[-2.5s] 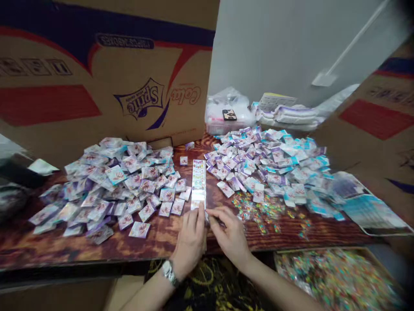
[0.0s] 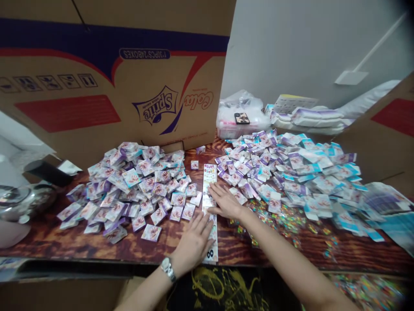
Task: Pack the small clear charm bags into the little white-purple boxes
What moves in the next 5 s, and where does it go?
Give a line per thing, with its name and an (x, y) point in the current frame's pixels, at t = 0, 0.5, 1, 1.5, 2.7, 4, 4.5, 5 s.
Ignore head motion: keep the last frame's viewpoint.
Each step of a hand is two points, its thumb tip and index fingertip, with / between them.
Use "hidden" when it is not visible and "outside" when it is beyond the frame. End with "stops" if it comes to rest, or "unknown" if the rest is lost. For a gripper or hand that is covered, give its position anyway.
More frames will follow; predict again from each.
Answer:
small white-purple box: (238, 196) (238, 196) (238, 196) (238, 196) (238, 196) (228, 207) (220, 217) (218, 223)
printed sticker strip: (210, 210) (209, 214) (199, 238) (207, 238) (239, 226) (260, 209) (237, 221) (227, 221)
small clear charm bag: hidden hidden hidden hidden (248, 222) (248, 222) (241, 230) (223, 223)
left hand: (214, 240)/(216, 223) (213, 241)/(216, 224) (198, 213)/(214, 218) (218, 241)/(220, 236) (226, 225)/(224, 215) (222, 217)/(226, 196) (213, 228)/(220, 206) (212, 236)/(223, 215)
right hand: (209, 210)/(207, 189) (209, 206)/(206, 196) (221, 248)/(208, 246) (223, 215)/(215, 208) (234, 225)/(231, 230) (248, 210)/(244, 206) (234, 217)/(223, 214) (227, 232)/(220, 233)

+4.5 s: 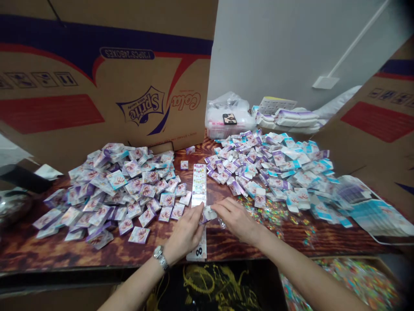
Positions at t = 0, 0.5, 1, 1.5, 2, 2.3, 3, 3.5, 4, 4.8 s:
small white-purple box: (206, 213) (205, 219) (204, 218) (204, 218) (205, 219) (205, 219) (207, 217) (203, 221) (204, 220) (176, 199)
small clear charm bag: (221, 223) (206, 218) hidden hidden hidden hidden hidden hidden hidden hidden
left hand: (200, 225)/(206, 204) (200, 232)/(210, 212) (200, 230)/(206, 210) (201, 229)/(204, 210) (200, 230)/(205, 210) (201, 228)/(204, 207) (202, 230)/(209, 214) (201, 231)/(201, 210) (200, 230)/(201, 210) (189, 214)/(193, 198)
right hand: (219, 212)/(209, 210) (213, 227)/(207, 229) (213, 215)/(211, 208) (211, 219)/(205, 211) (211, 216)/(211, 216) (208, 218)/(206, 218) (212, 216)/(208, 205) (206, 217)/(205, 214) (210, 226)/(202, 212) (198, 210)/(197, 189)

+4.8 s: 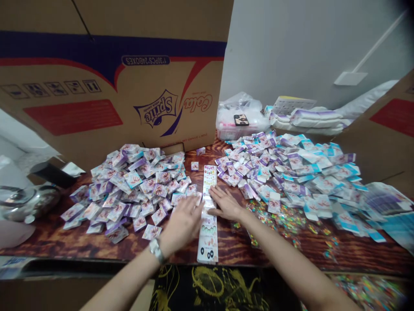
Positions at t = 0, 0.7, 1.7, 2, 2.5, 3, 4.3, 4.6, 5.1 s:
small white-purple box: hidden hidden hidden hidden hidden hidden hidden (239, 188) (223, 205)
printed sticker strip: (209, 212) (207, 211) (191, 246) (201, 238) (199, 234) (196, 233) (228, 223) hidden hidden
left hand: (201, 215)/(205, 200) (217, 246)/(217, 226) (200, 212)/(207, 214) (207, 231)/(218, 231) (220, 246)/(218, 240) (213, 229)/(213, 227) (219, 226)/(214, 219) (227, 229)/(228, 222) (224, 218)/(217, 197)
right hand: (209, 212)/(207, 190) (209, 204)/(207, 201) (214, 267)/(202, 266) (219, 213)/(210, 209) (210, 215)/(203, 210) (216, 230)/(205, 226) (224, 223)/(223, 226) (243, 186)/(242, 188) (233, 201)/(229, 204)

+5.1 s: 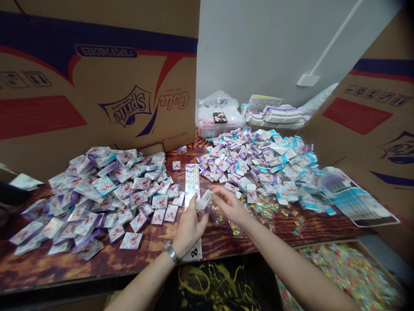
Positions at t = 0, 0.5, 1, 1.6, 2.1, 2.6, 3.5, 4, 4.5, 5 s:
small white-purple box: (203, 201) (189, 229) (186, 229) (187, 224) (190, 229) (190, 231) (187, 231) (190, 227) (186, 225) (184, 222)
small clear charm bag: (216, 209) (216, 210) (215, 210) (195, 221) (194, 224) (195, 228) hidden hidden hidden hidden
left hand: (205, 214)/(198, 194) (198, 232)/(193, 208) (192, 231)/(187, 210) (190, 231)/(187, 211) (190, 238)/(191, 215) (195, 240)/(191, 217) (191, 239)/(191, 219) (192, 236)/(187, 217) (182, 228)/(184, 216) (181, 230)/(184, 216)

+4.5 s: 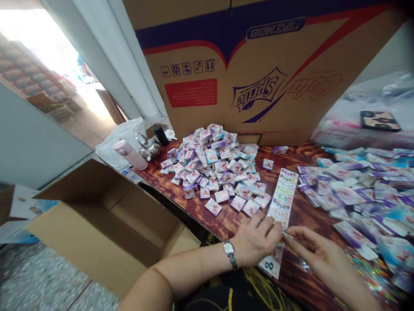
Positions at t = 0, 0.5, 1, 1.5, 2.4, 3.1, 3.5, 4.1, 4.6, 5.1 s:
printed sticker strip: (279, 213) (279, 213) (279, 213) (279, 213) (279, 213) (279, 213) (280, 224) (294, 245) (283, 236) (289, 240)
left hand: (277, 236)/(280, 226) (271, 236)/(280, 226) (275, 245)/(289, 234) (284, 243)/(290, 232) (276, 238)/(289, 217) (247, 168)/(247, 147) (298, 278)/(303, 260) (298, 244)/(306, 251) (297, 252)/(296, 237) (294, 239)/(301, 239)
right hand: (285, 240)/(284, 238) (280, 234)/(280, 230) (288, 238)/(288, 228) (298, 242)/(294, 231) (299, 244)/(289, 231) (280, 220)/(283, 197) (284, 216)/(281, 208) (320, 241)/(306, 226) (301, 263)/(283, 245) (299, 248)/(292, 238)

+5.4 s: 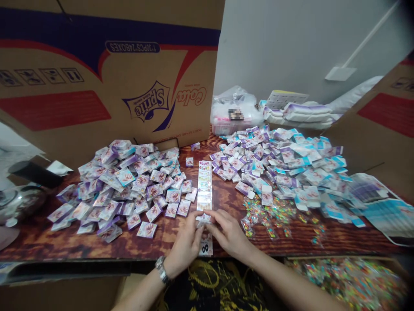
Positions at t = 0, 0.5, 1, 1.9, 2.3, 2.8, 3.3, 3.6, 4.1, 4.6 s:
small white-purple box: (244, 188) (243, 188) (225, 206) (205, 215) (207, 219) (204, 223) (206, 220) (206, 220) stops
printed sticker strip: (204, 219) hidden hidden hidden hidden (215, 215) (210, 216) (210, 214) (211, 218) hidden
small clear charm bag: (230, 225) (230, 225) (230, 225) (228, 224) (217, 212) (214, 218) (211, 219) hidden hidden hidden
left hand: (204, 227)/(205, 214) (216, 226)/(218, 219) (219, 216)/(223, 192) (206, 224)/(204, 206) (207, 227)/(207, 208) (209, 232)/(209, 215) (202, 229)/(207, 212) (206, 227)/(207, 208) (205, 230)/(209, 209) (206, 228)/(211, 214)
right hand: (208, 224)/(204, 216) (242, 188)/(241, 190) (226, 205)/(226, 206) (230, 223)/(230, 220) (222, 213)/(220, 212) (220, 228)/(211, 228) (218, 218)/(214, 219) (217, 219)/(212, 218) (216, 221)/(210, 218) (215, 218)/(213, 209)

